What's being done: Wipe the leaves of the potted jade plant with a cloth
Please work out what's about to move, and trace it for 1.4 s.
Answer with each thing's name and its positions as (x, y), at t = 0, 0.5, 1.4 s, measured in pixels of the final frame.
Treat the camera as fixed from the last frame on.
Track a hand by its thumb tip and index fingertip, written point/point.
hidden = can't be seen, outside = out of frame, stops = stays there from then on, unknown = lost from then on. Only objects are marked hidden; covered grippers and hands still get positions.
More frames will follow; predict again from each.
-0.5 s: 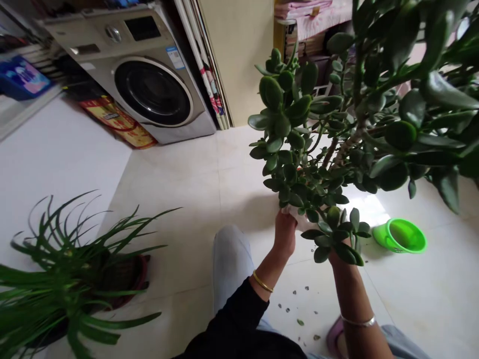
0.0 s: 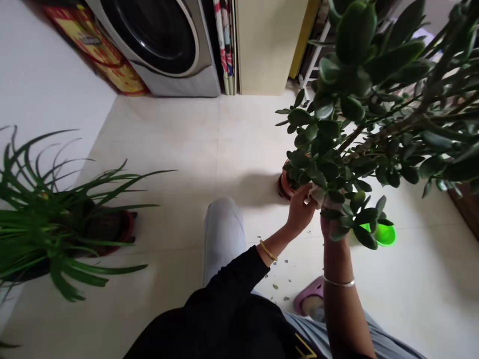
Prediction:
white cloth: (320, 196) (309, 214) (290, 194)
left hand: (318, 201)/(322, 197) (293, 210)/(294, 203) (281, 179)/(283, 176)

